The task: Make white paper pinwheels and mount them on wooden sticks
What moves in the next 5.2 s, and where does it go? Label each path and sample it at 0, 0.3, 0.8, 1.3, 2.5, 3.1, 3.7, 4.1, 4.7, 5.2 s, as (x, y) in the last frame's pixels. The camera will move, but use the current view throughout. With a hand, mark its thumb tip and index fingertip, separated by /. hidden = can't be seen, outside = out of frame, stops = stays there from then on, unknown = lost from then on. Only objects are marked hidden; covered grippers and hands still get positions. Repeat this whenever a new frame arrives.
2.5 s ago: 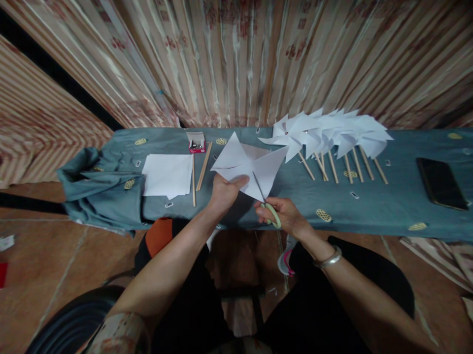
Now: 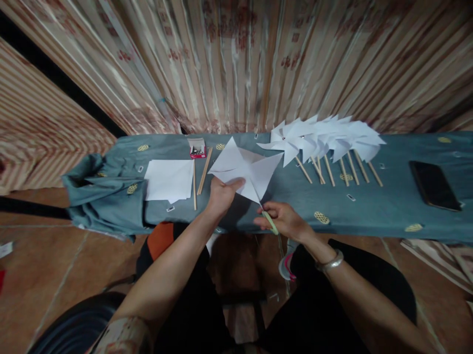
white paper pinwheel sheet: (246, 170) (236, 172) (248, 191) (245, 193) (241, 195) stops
green-handled scissors: (264, 211) (288, 202) (298, 191) (302, 192) stops
green and white glue stick: hidden hidden (227, 161) (227, 161) (227, 161) (227, 162) (249, 174) (263, 171) (253, 180) (249, 184)
white glue stick cap: hidden hidden (218, 170) (218, 170) (218, 170) (219, 170) (238, 188) (231, 185) (221, 181) (214, 178)
left hand: (246, 179)/(240, 169) (239, 179)/(232, 167) (249, 202)/(242, 186) (241, 211)/(248, 197) (232, 197)/(236, 186) (221, 172)/(222, 163) (244, 184)/(248, 182) (224, 186)/(226, 179) (223, 188)/(233, 181) (247, 217)/(249, 201)
right hand: (252, 223)/(258, 217) (286, 213)/(292, 206) (301, 198)/(305, 192) (277, 183)/(271, 182) (257, 185)/(252, 181) (252, 178)/(248, 168) (245, 179)/(240, 173) (257, 173)/(256, 174) (245, 187)/(248, 182) (242, 192)/(243, 186)

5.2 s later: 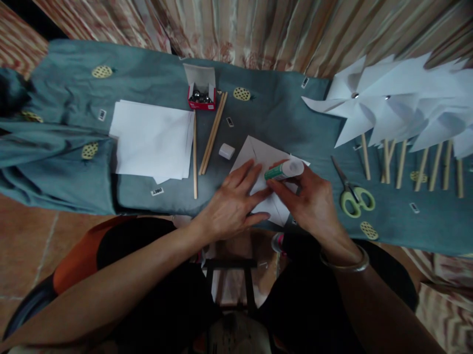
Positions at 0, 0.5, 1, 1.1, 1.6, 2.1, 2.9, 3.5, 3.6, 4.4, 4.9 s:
green and white glue stick: (283, 171) (281, 171) (280, 170) (280, 169) (281, 171) (279, 169) (290, 167) (315, 152) (313, 152) (288, 154) (283, 157)
white glue stick cap: (227, 151) (227, 151) (227, 151) (227, 151) (227, 151) (227, 151) (227, 151) (227, 151) (227, 151) (245, 155) (250, 159)
right hand: (270, 182)/(272, 172) (269, 182)/(268, 172) (268, 181)/(267, 170) (267, 181)/(267, 169) (269, 183)/(269, 173) (266, 180)/(266, 169) (276, 176)/(278, 171) (324, 144)/(305, 150) (320, 145)/(301, 149) (291, 157)/(294, 152) (284, 160)/(283, 158)

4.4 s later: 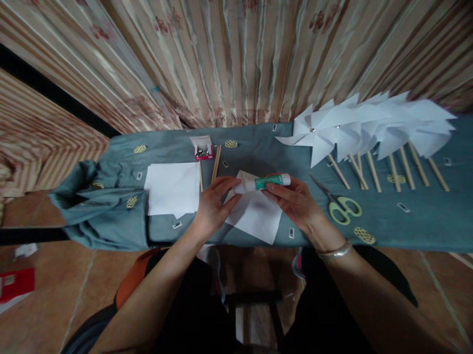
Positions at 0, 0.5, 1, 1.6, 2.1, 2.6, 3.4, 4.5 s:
green and white glue stick: (268, 183) (265, 185) (259, 184) (237, 166) stops
white glue stick cap: (239, 188) (242, 190) (239, 190) (231, 181) (225, 175) stops
left hand: (239, 195)/(241, 184) (241, 197)/(244, 187) (245, 194)/(246, 184) (240, 189)/(238, 175) (254, 238)/(258, 229) (253, 236)/(258, 232) (253, 227)/(253, 229) (251, 222)/(254, 216)
right hand: (268, 186)/(272, 180) (263, 189)/(265, 186) (262, 188)/(261, 185) (280, 220)/(271, 210) (279, 240)/(267, 224) (276, 238)/(267, 233) (272, 231)/(266, 224) (269, 232)/(260, 218)

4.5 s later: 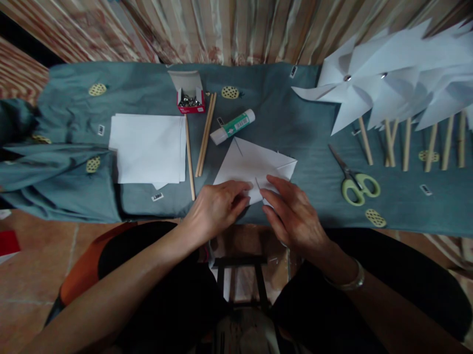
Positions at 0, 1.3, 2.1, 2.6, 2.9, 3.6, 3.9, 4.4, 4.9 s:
white paper pinwheel sheet: (253, 174) (254, 175) (251, 173) (258, 179) (265, 185) stops
left hand: (247, 198)/(251, 191) (249, 199)/(254, 196) (251, 203)/(251, 198) (250, 206)/(251, 200) (245, 201)/(254, 199) (266, 219)/(266, 213) (262, 219)/(267, 213) (263, 221)/(282, 207) (266, 221)/(274, 210)
right hand: (268, 209)/(259, 193) (264, 202)/(249, 185) (262, 204)/(242, 183) (290, 181)/(285, 157) (301, 190)/(296, 181) (300, 211)/(290, 210) (299, 210)/(289, 199) (283, 200)/(278, 202) (278, 195)/(278, 200)

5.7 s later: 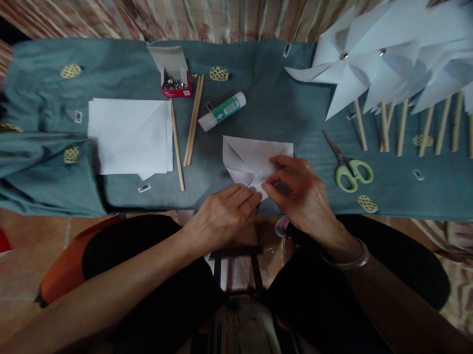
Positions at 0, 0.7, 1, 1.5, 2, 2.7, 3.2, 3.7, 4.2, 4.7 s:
left hand: (255, 209)/(263, 197) (255, 210)/(266, 200) (255, 211)/(266, 201) (256, 209)/(265, 201) (257, 210)/(259, 207) (248, 204)/(256, 197) (253, 202)/(260, 187) (254, 202)/(253, 200) (248, 203)/(249, 201) (248, 206)/(255, 198)
right hand: (268, 182)/(268, 188) (268, 181)/(265, 188) (266, 182)/(258, 187) (265, 187)/(253, 184) (262, 190)/(247, 183) (296, 168)/(281, 146) (293, 173)/(280, 163) (303, 192)/(279, 178) (285, 196)/(278, 192) (267, 183)/(265, 185)

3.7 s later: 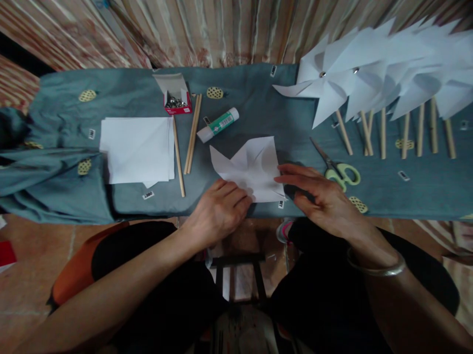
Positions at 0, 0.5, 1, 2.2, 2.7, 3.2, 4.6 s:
left hand: (249, 205)/(249, 204) (244, 207)/(245, 204) (244, 209)/(250, 202) (245, 210)/(252, 202) (245, 210)/(251, 202) (246, 209)/(250, 203) (227, 185)/(236, 180)
right hand: (294, 195)/(272, 183) (278, 199)/(271, 195) (261, 188)/(259, 189) (254, 184)/(256, 186) (256, 184)/(251, 184) (256, 191)/(240, 184) (290, 170)/(281, 165)

